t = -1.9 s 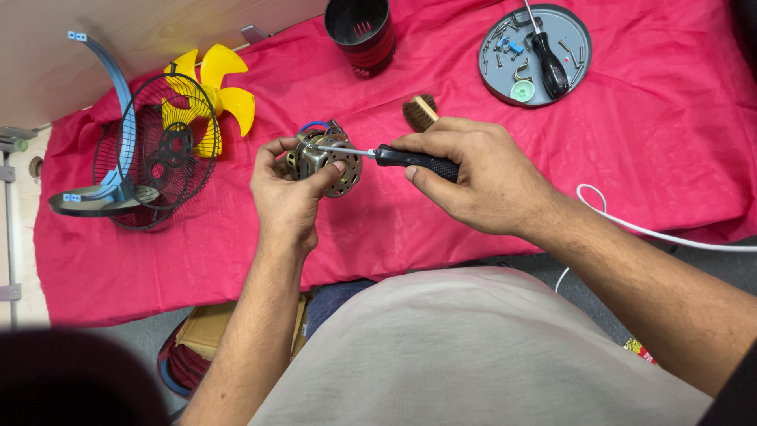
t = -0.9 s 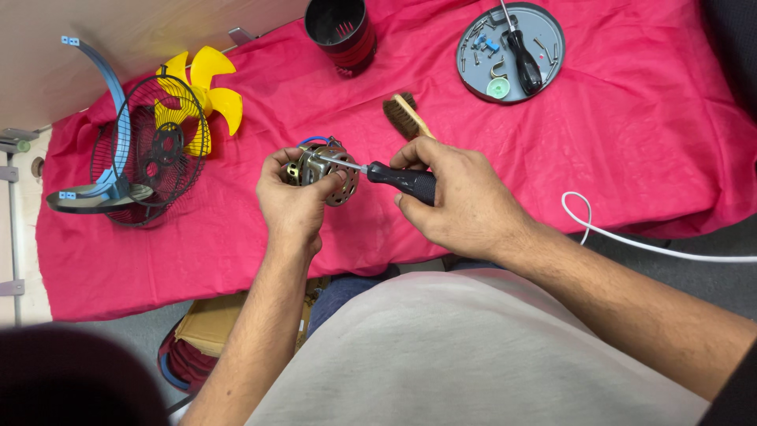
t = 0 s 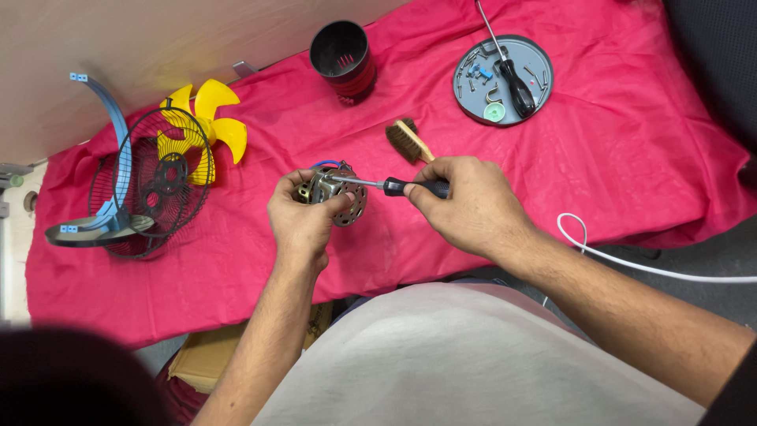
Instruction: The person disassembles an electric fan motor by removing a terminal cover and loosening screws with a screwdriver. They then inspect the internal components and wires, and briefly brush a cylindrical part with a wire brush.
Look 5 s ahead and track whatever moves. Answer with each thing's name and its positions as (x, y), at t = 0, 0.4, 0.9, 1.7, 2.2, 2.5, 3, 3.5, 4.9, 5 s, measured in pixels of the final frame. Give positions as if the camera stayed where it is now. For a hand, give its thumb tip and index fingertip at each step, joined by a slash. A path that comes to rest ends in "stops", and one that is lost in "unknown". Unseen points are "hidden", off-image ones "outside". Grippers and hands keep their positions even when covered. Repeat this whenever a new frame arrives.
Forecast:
metal fan motor with wires: (335, 194) (329, 191) (327, 188) (316, 191) (314, 190) (316, 187) (315, 186) (314, 190) (308, 186) (307, 184)
black-handled screwdriver: (393, 186) (383, 186) (376, 187) (366, 196) (356, 193) (364, 192) (364, 190) (360, 197) (351, 199) (349, 197)
left hand: (349, 199)/(315, 173) (343, 197)/(310, 169) (341, 193)/(310, 165) (331, 195)/(299, 167) (328, 193)/(298, 165) (331, 190)/(300, 162) (330, 189)/(299, 161) (325, 191)/(300, 165) (319, 191)/(302, 152) (316, 190)/(299, 153)
right hand: (415, 202)/(424, 192) (411, 202)/(424, 192) (400, 204)/(419, 203) (384, 209)/(403, 222) (365, 210)/(382, 199) (370, 204)/(386, 205) (368, 202)/(380, 202) (358, 198)/(374, 215) (346, 200)/(357, 224) (342, 198)/(353, 221)

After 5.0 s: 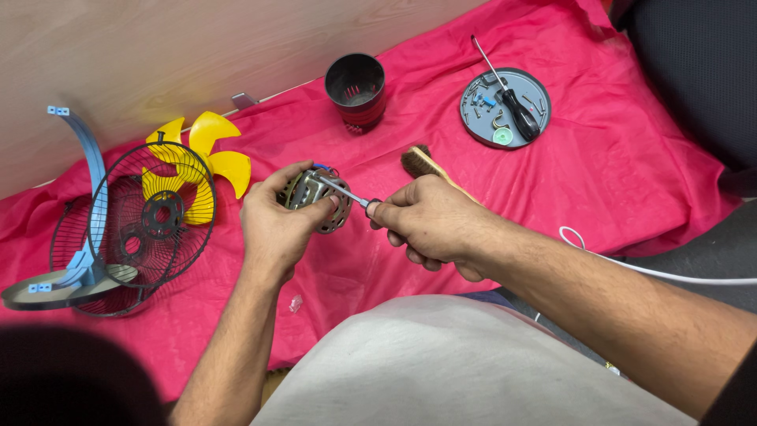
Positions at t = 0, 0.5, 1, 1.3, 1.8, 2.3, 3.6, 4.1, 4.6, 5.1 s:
metal fan motor with wires: (318, 198) (295, 177) (318, 165) (340, 188) (290, 183) (285, 189) (287, 194) (289, 195) (351, 200) (362, 198)
black-handled screwdriver: (371, 207) (389, 126) (377, 106) (377, 103) (354, 179) (349, 189) (350, 196) (378, 148) (397, 149) (409, 138)
left hand: (329, 204)/(308, 167) (284, 178)/(257, 144) (299, 172)/(277, 130) (330, 180)/(316, 128) (296, 174)/(261, 150) (300, 185)/(259, 161) (305, 190)/(266, 168) (278, 192)/(250, 175) (318, 185)/(319, 171) (315, 206)/(324, 186)
right hand: (367, 207)/(375, 231) (348, 177)/(380, 157) (328, 180)/(359, 148) (342, 186)/(364, 146) (372, 202)/(358, 158) (374, 205)/(353, 172) (357, 209)/(352, 199) (355, 195)/(377, 189) (348, 204)/(379, 187) (359, 203)/(393, 183)

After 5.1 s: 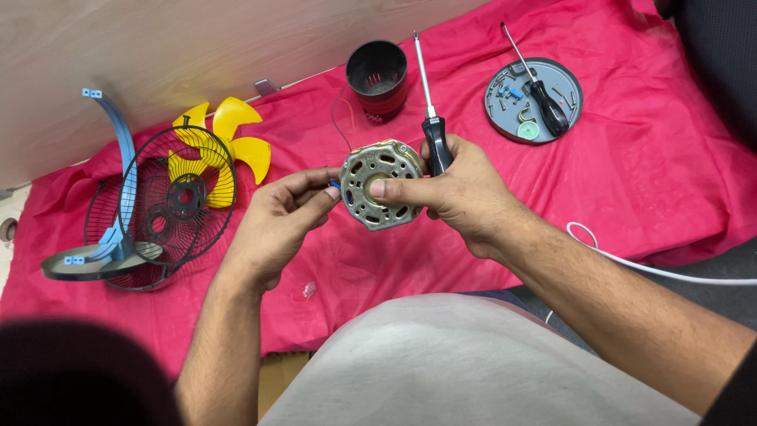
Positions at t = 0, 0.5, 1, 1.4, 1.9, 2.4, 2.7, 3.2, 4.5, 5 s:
metal fan motor with wires: (382, 185) (370, 188) (372, 184) (373, 177) (372, 173) (360, 202) (360, 200) (402, 204) (345, 201) (343, 208)
black-handled screwdriver: (433, 123) (418, 120) (420, 120) (424, 111) (423, 107) (408, 129) (409, 123) (441, 139) (414, 142) (405, 141)
left hand: (334, 191)/(343, 172) (322, 216)/(322, 203) (299, 211)/(295, 203) (285, 221)/(287, 208) (296, 239)/(314, 232) (254, 153)/(270, 156) (96, 134)/(123, 136) unknown
right hand: (379, 190)/(415, 170) (368, 195)/(408, 166) (366, 189)/(404, 169) (370, 179)/(408, 162) (370, 177)/(407, 160) (360, 209)/(397, 175) (362, 204)/(400, 174) (396, 208)/(420, 160) (373, 204)/(402, 182) (375, 200)/(397, 186)

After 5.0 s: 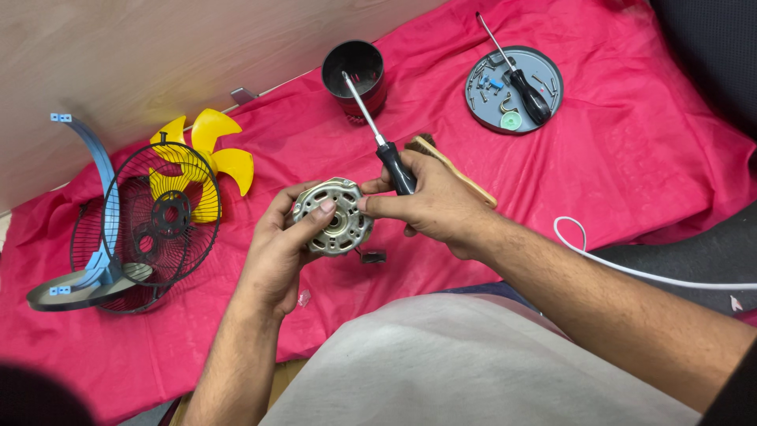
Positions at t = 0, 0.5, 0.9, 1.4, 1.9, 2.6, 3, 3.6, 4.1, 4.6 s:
metal fan motor with wires: (332, 217) (328, 222) (327, 216) (326, 221) (333, 220) (346, 213) (349, 195) (318, 176) (346, 180) (353, 206)
black-handled screwdriver: (386, 150) (416, 144) (447, 166) (489, 154) (496, 163) stops
left hand: (325, 203)/(324, 186) (318, 205)/(316, 205) (322, 204)/(306, 199) (321, 209)/(303, 205) (330, 209)/(311, 204) (344, 201)/(323, 196) (344, 187)/(323, 175) (284, 172)/(313, 156) (312, 182)/(333, 163) (374, 235)/(335, 191)
right hand: (363, 208)/(387, 190) (384, 192)/(397, 188) (433, 206)/(438, 195) (479, 185)/(492, 175) (493, 150)/(502, 140) (507, 111)/(514, 104) (509, 105)/(510, 105) (402, 153)/(398, 151) (353, 182)/(350, 154) (378, 161)/(372, 168)

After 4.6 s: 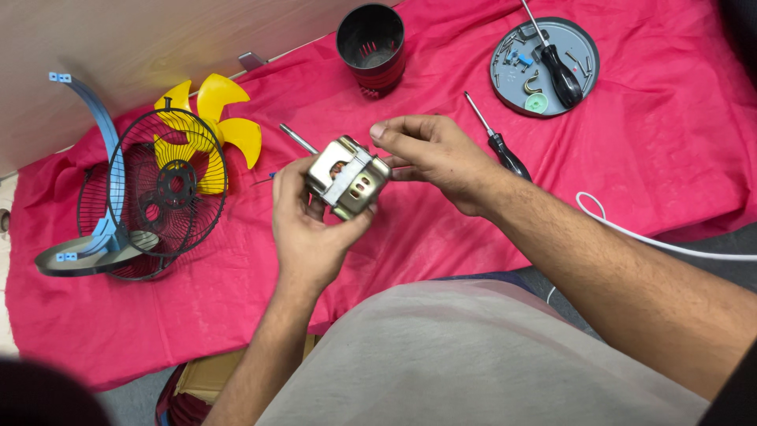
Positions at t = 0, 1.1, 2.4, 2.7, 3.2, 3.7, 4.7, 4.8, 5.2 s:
metal fan motor with wires: (348, 178) (387, 189) (386, 195) (367, 187) (391, 191) (393, 191) (387, 194) stops
left hand: (369, 209)/(329, 161) (365, 180)/(387, 181) (382, 196)/(383, 185) (380, 210)/(348, 178) (405, 232)/(382, 188) (381, 190)/(374, 165) (381, 198)/(371, 174) (381, 199)/(370, 176) (384, 201)/(367, 189)
right hand: (376, 130)/(371, 137) (395, 175)/(390, 184) (398, 183)/(399, 177) (407, 168)/(406, 172) (399, 171)/(409, 158) (404, 176)/(409, 154) (397, 197)/(391, 180) (394, 197)/(390, 183) (390, 192)/(388, 180)

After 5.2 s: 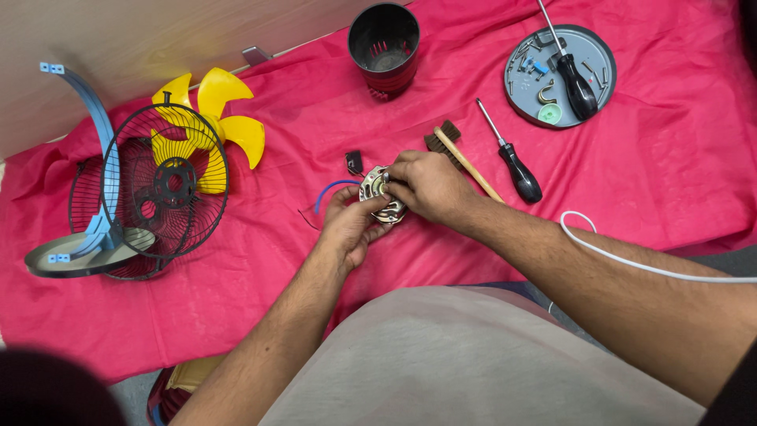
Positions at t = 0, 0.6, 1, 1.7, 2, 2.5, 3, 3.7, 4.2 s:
metal fan motor with wires: (383, 194) (374, 187) (352, 184) (362, 186) (361, 184) (351, 183) (353, 191) (349, 201) (346, 194)
left hand: (384, 199)/(366, 186) (369, 191)/(378, 186) (357, 190)/(343, 172) (370, 199)/(363, 171) (370, 198)/(347, 173) (357, 191)/(348, 175) (361, 200)/(343, 188) (355, 209)/(344, 191) (351, 203)/(344, 189)
right hand: (391, 190)/(388, 178) (375, 185)/(374, 175) (383, 198)/(392, 192) (379, 189)/(398, 197) (382, 194)/(384, 215) (370, 191)/(387, 191) (372, 183)/(386, 199) (376, 212)/(389, 211) (366, 200)/(382, 201)

